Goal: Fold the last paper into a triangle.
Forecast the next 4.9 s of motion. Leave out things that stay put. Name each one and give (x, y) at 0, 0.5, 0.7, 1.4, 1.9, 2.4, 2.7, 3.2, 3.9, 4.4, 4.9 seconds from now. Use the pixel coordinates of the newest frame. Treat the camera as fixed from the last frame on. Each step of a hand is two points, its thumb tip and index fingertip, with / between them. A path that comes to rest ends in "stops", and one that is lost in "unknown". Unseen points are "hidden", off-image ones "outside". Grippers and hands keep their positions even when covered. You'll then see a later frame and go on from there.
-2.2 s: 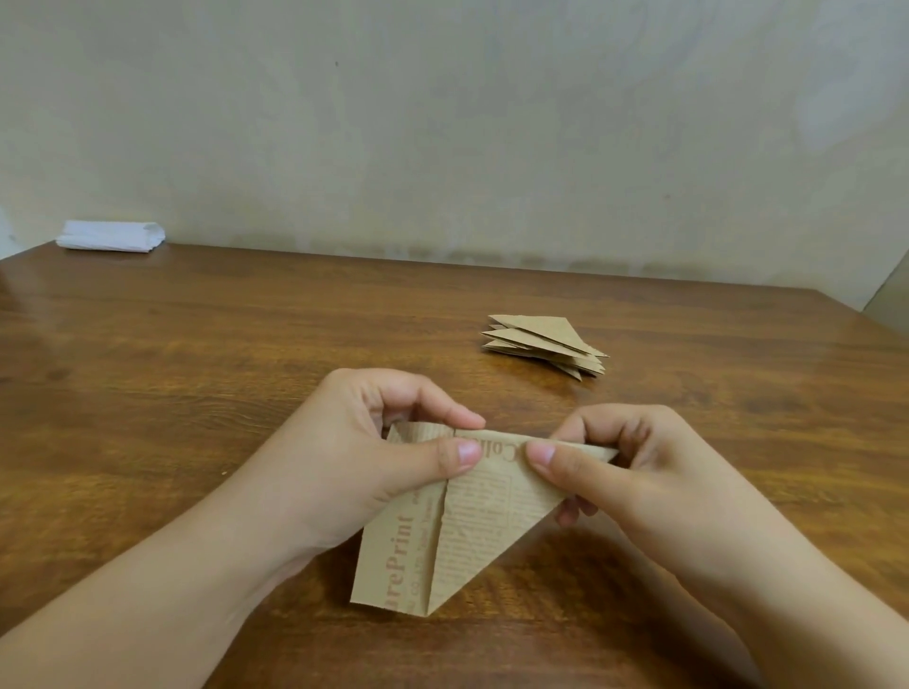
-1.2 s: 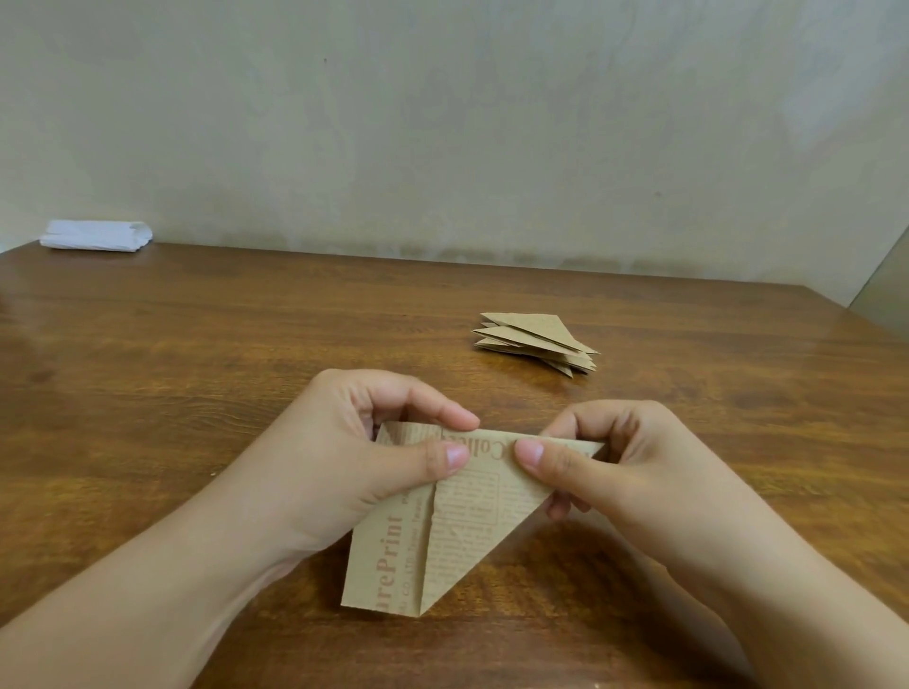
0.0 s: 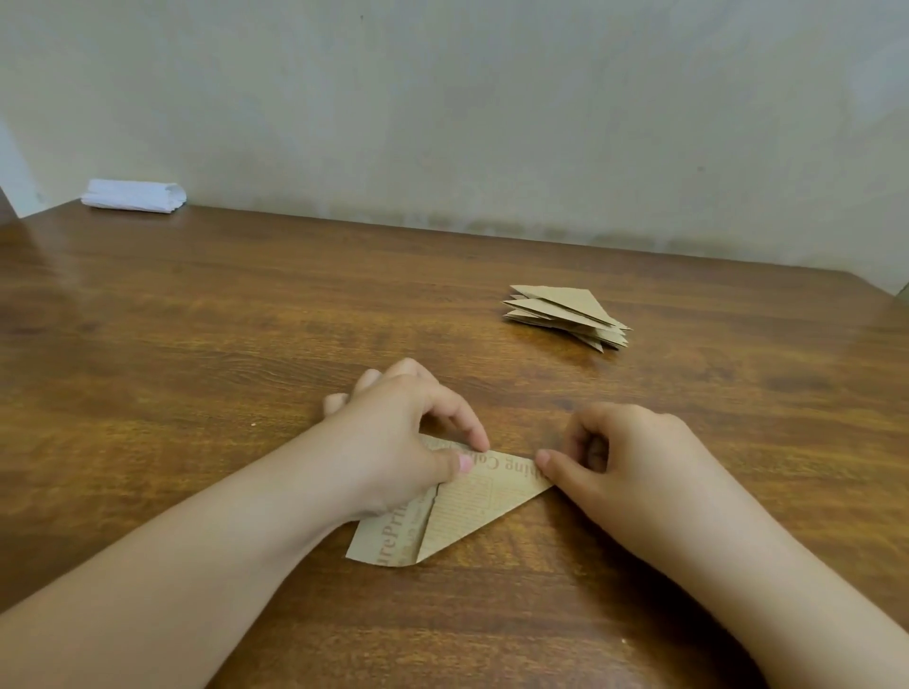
brown printed paper sheet: (447, 497) (431, 509) (425, 510) (427, 506) (486, 453) (478, 447) (454, 450) (458, 456) (472, 456) (471, 458) (481, 445)
left hand: (490, 451)/(499, 451) (490, 452)/(488, 468) (488, 452)/(495, 471) (490, 454)/(501, 462) (491, 438)/(471, 462) (475, 458)/(458, 477) (439, 462)/(425, 477) (430, 472)/(442, 443) (468, 491)/(478, 468) (453, 493)/(460, 463) (470, 449)/(458, 425)
right hand: (529, 440)/(562, 452) (459, 522)/(473, 525) (443, 526)/(460, 530) (468, 509)/(493, 513) (475, 469)/(505, 491) (482, 459)/(510, 481) (479, 458)/(504, 478) (481, 456)/(494, 468) (508, 463)/(529, 485) (571, 467)/(590, 493) (549, 436)/(565, 445)

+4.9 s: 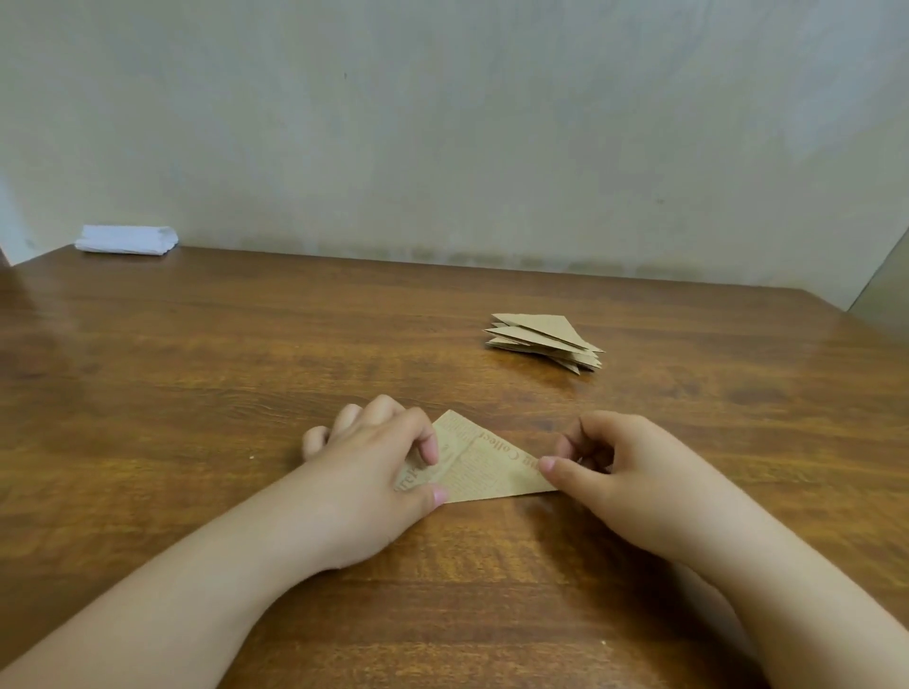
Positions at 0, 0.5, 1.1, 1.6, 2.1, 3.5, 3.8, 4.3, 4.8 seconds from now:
brown printed paper sheet: (469, 465) (488, 475) (495, 469) (483, 513) (468, 395) (490, 341) (494, 342) (495, 361) (485, 363)
left hand: (459, 468)/(447, 447) (477, 480)/(469, 374) (485, 479)/(465, 363) (489, 453)/(490, 448) (428, 381)/(438, 383) (500, 413)/(498, 369) (478, 387)/(487, 360) (469, 389)/(473, 369) (465, 384)/(433, 318)
right hand: (531, 453)/(546, 461) (519, 460)/(536, 442) (527, 445)/(546, 454) (519, 463)/(525, 327) (504, 453)/(479, 386) (542, 402)/(532, 384) (538, 391)/(545, 412) (524, 398)/(523, 399) (520, 405)/(558, 367)

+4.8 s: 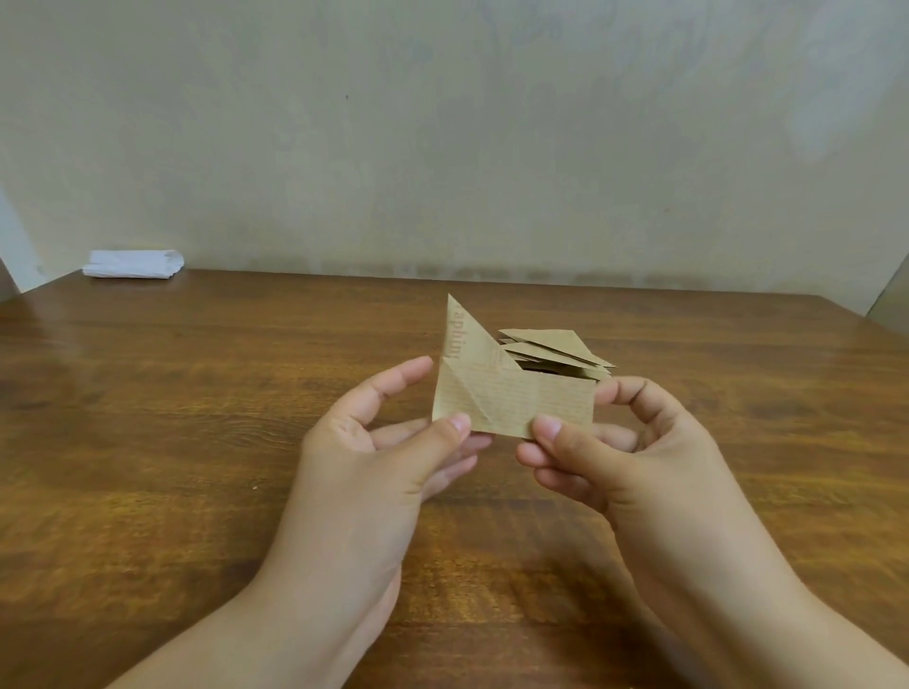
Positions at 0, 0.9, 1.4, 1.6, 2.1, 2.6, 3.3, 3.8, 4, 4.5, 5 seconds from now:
brown printed paper sheet: (494, 389) (497, 460) (507, 472) (508, 474) (503, 508) (503, 510) (489, 524) (484, 530) (475, 520) (482, 521) (485, 531)
left hand: (474, 411)/(439, 343) (474, 444)/(488, 460) (484, 459)/(498, 475) (489, 454)/(493, 463) (498, 468)/(502, 470) (505, 451)/(508, 458) (478, 540)/(476, 549) (468, 547)/(475, 545) (468, 555)/(476, 548) (466, 549)/(485, 490) (463, 549)/(490, 515)
right hand: (533, 434)/(571, 391) (566, 418)/(538, 422) (586, 402)/(559, 431) (580, 392)/(575, 447) (537, 458)/(520, 463) (535, 444)/(535, 484) (518, 527)/(495, 537) (491, 549)/(495, 546) (464, 569)/(479, 549) (478, 523)/(495, 503) (485, 501)/(482, 501)

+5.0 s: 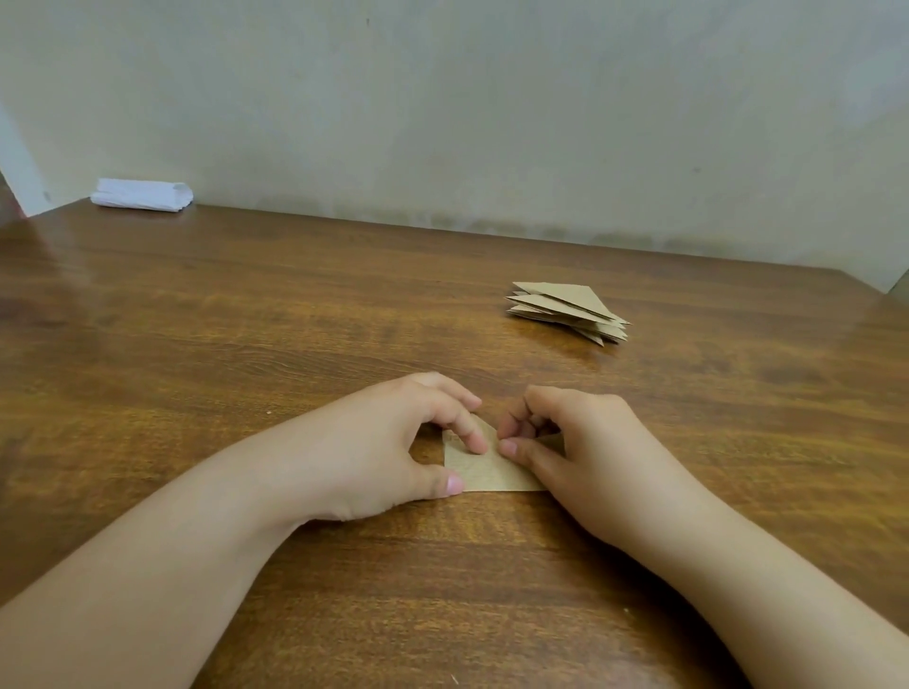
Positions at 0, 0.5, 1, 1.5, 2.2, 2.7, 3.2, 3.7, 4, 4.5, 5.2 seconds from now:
brown printed paper sheet: (494, 466) (496, 466) (478, 461) (505, 463) (505, 450) (496, 460) (495, 462) (501, 462) (501, 462) (519, 499) (552, 381)
left hand: (472, 481)/(500, 451) (482, 474)/(501, 452) (480, 475)/(497, 449) (480, 477)/(496, 452) (508, 476)/(504, 479) (461, 480)/(504, 468) (449, 484)/(505, 470) (453, 485)/(500, 421) (459, 476)/(500, 396) (462, 466)/(489, 412) (492, 405)/(514, 304)
right hand: (495, 438)/(492, 437) (492, 438)/(495, 427) (468, 468)/(482, 479) (552, 468)/(568, 491) (486, 478)/(510, 490) (487, 485)/(506, 492) (515, 476)/(534, 495) (551, 459)/(544, 433) (537, 448)/(541, 435) (545, 487)/(547, 471) (564, 433)/(581, 414)

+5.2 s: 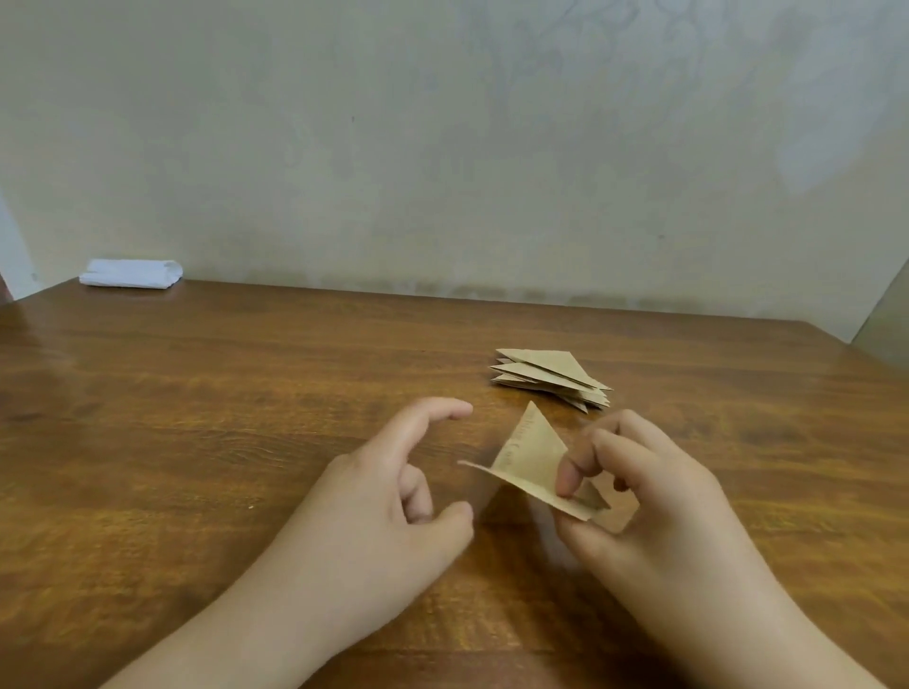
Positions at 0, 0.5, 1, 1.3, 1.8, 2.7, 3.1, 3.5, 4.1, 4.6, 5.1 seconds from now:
brown printed paper sheet: (537, 466) (492, 407) (495, 407) (500, 394) (500, 395) (467, 473) (446, 469) (447, 469) (446, 459) (448, 464) (449, 467)
left hand: (478, 495)/(494, 396) (480, 495)/(513, 424) (519, 498)/(529, 393) (531, 525)/(537, 457) (524, 500)/(508, 485) (522, 525)/(487, 416) (507, 503)/(494, 443) (504, 501)/(491, 441) (519, 502)/(491, 431) (498, 490)/(484, 433) (521, 509)/(490, 438)
right hand: (552, 518)/(567, 503) (531, 510)/(530, 473) (538, 494)/(525, 476) (552, 490)/(528, 460) (528, 468)/(533, 473) (504, 519)/(534, 440) (501, 508)/(520, 544) (503, 509)/(503, 541) (504, 489)/(516, 517) (508, 513)/(501, 538) (503, 511)/(511, 543)

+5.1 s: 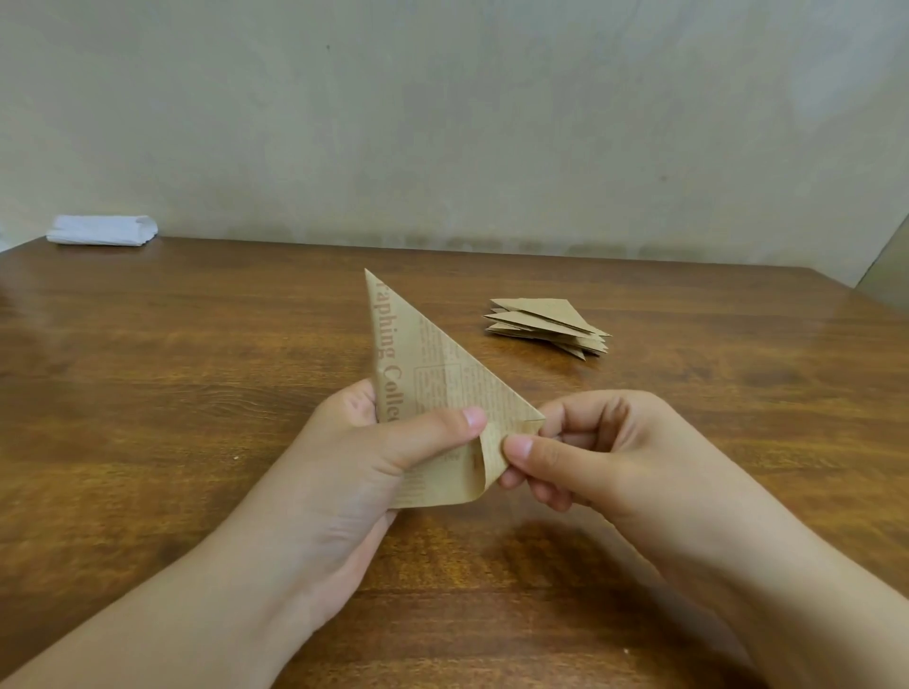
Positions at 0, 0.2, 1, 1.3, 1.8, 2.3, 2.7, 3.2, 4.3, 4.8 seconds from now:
left hand: (514, 445)/(481, 379) (512, 442)/(482, 386) (494, 429)/(489, 388) (504, 448)/(495, 392) (493, 434)/(481, 373) (493, 434)/(480, 374) (490, 428)/(481, 371) (488, 426)/(479, 375) (487, 434)/(478, 381) (486, 438)/(469, 379)
right hand: (495, 450)/(504, 483) (492, 454)/(502, 486) (496, 455)/(494, 488) (494, 456)/(497, 487) (515, 445)/(505, 468) (517, 445)/(512, 465) (510, 445)/(503, 474) (513, 442)/(506, 474) (513, 438)/(503, 469) (515, 443)/(506, 480)

